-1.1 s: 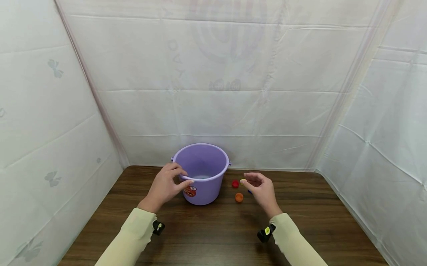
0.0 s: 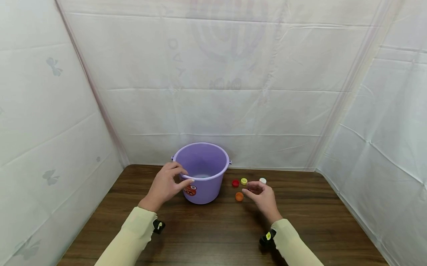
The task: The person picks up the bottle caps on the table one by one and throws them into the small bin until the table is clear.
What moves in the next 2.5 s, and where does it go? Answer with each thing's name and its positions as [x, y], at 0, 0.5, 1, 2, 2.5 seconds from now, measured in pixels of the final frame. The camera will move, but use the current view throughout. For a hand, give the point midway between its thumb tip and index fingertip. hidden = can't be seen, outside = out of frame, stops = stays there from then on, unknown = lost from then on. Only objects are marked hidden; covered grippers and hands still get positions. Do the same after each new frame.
right hand: [240, 189] [237, 192] [235, 193] [234, 197] [234, 197]

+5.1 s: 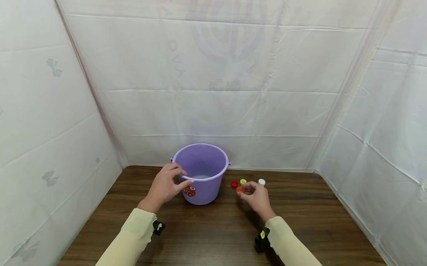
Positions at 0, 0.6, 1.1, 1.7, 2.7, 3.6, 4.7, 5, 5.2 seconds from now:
orange bottle cap: [240, 190] [239, 184] [240, 179] [239, 174] [235, 166] [227, 162] [217, 158] stops
right hand: [235, 191] [233, 185] [234, 180] [233, 176] [228, 168] [220, 163] [210, 159] stops

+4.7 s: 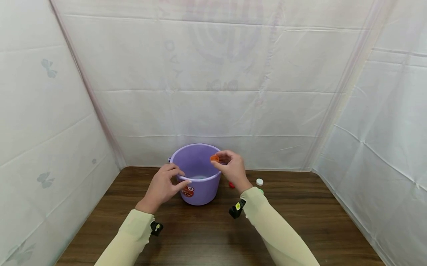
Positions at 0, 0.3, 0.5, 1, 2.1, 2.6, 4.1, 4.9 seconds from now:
right hand: [208, 159] [207, 159] [207, 159] [206, 159] [216, 157] [228, 164] [245, 182] [252, 188]

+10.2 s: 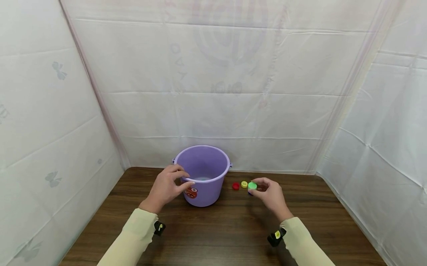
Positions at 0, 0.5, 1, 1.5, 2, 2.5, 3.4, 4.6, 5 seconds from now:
green bottle cap: [252, 186] [247, 179] [242, 174] [238, 167] [233, 164] [228, 162] [218, 159] hidden hidden
right hand: [245, 188] [240, 181] [235, 175] [231, 169] [225, 166] [220, 163] [210, 161] [211, 155] [216, 156]

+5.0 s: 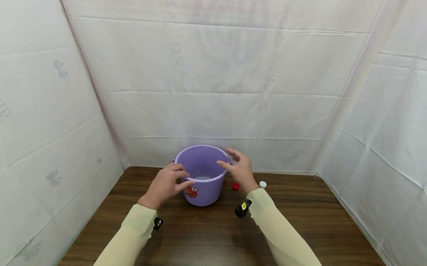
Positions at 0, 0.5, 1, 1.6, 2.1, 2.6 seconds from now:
right hand: [216, 156] [226, 159] [233, 166] [240, 175] [244, 180] [245, 185]

